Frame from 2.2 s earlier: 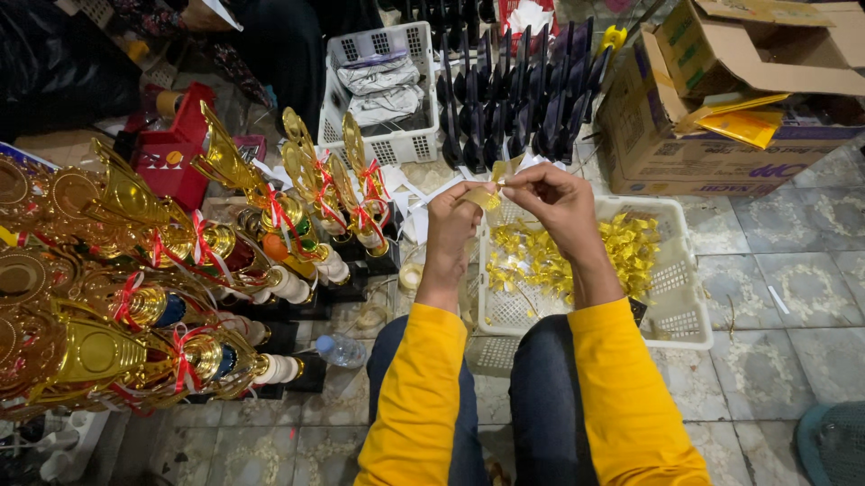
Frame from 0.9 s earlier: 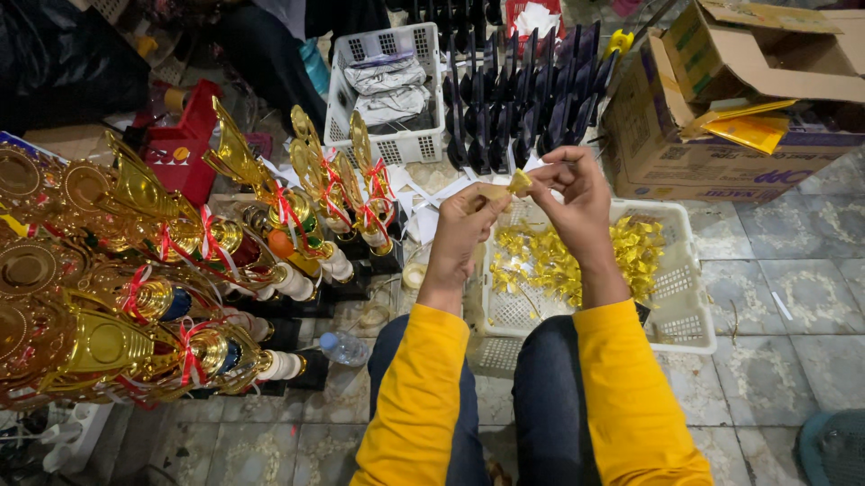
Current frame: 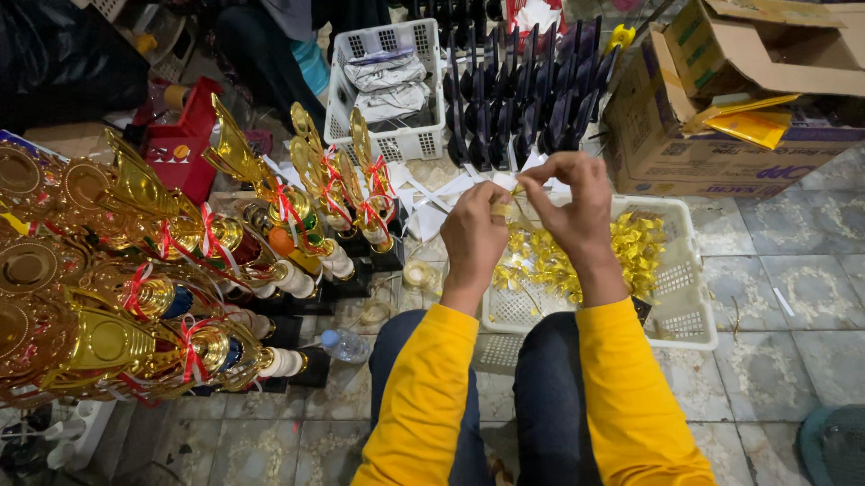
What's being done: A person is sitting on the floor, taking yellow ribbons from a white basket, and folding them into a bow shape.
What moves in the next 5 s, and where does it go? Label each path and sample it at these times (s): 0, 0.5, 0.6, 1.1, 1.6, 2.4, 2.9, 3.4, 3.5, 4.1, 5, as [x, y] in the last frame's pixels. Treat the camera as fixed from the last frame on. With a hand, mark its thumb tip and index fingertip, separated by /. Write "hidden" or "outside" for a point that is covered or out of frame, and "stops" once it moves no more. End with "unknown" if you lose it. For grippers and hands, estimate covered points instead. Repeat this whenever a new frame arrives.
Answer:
gold ribbon strip: [511, 200] [507, 202] [508, 203] [507, 200] [498, 198] [509, 203] [510, 195] [524, 211] [512, 199] [502, 196] [525, 216]
left hand: [498, 210]/[504, 208] [514, 197]/[515, 198] [513, 194]/[514, 195] [517, 192]/[517, 192] [504, 196]/[507, 194] [512, 194]/[512, 195] [504, 196]/[507, 201] [512, 225]/[524, 216] [508, 210]/[513, 203] [509, 209]/[504, 198] [518, 228]/[524, 217]
right hand: [519, 190]/[542, 183] [537, 186]/[551, 182] [529, 196]/[534, 188] [523, 200]/[540, 186] [530, 195]/[532, 196] [528, 199]/[544, 176] [536, 202]/[556, 178] [544, 199]/[556, 193] [542, 206]/[547, 203] [585, 233]/[587, 225] [651, 324]/[656, 316]

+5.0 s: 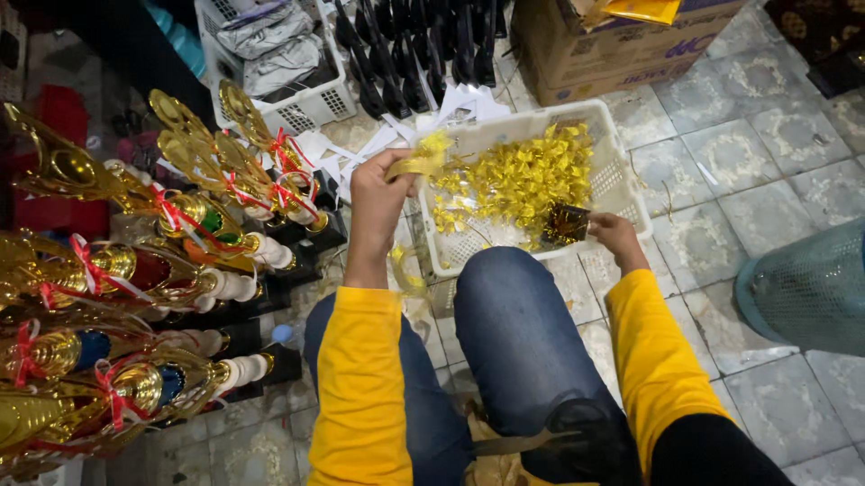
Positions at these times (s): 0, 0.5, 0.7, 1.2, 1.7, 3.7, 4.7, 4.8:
gold ribbon strip: [423, 159] [433, 179] [434, 185] [375, 243] [393, 174] [276, 188] [297, 257] [302, 249]
left hand: [420, 175]/[423, 161] [450, 194]/[439, 173] [443, 206]/[431, 189] [353, 207]/[405, 211] [398, 189]/[435, 195] [314, 268]/[309, 253] [248, 217]/[257, 200] [251, 202]/[258, 188]
right hand: [588, 231]/[592, 222] [460, 176]/[469, 153] [467, 176]/[477, 167] [371, 255]/[375, 241] [403, 189]/[410, 159] unknown

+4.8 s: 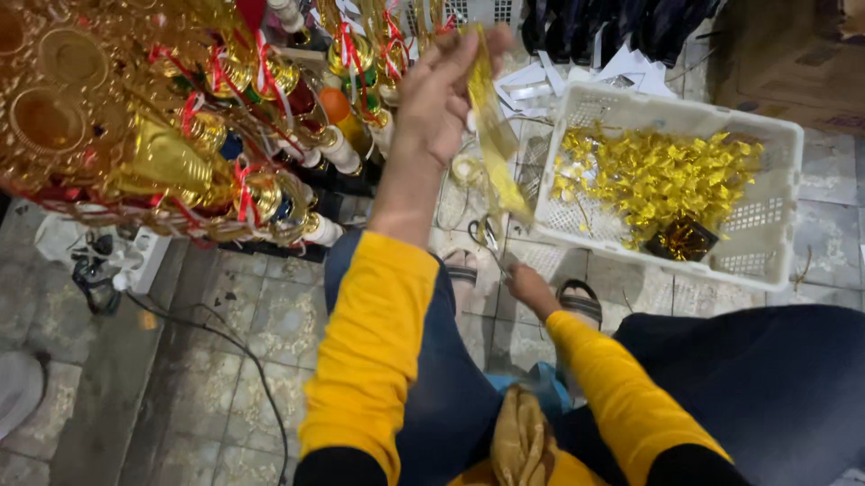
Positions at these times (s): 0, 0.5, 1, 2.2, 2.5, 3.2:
gold ribbon strip: [491, 124] [520, 95] [525, 130] [553, 94] [562, 137] [584, 240]
black-handled scissors: [492, 247] [490, 252] [513, 238] [641, 405] [741, 364] [665, 259]
left hand: [476, 51]/[484, 40] [526, 60]/[527, 54] [543, 96]/[536, 91] [545, 144]/[543, 143] [570, 187]/[594, 202] [571, 284]/[572, 270]
right hand: [502, 274]/[506, 276] [500, 271]/[491, 255] [547, 242]/[538, 237] [654, 459]/[667, 436] [669, 430]/[671, 364] [578, 257]/[599, 239]

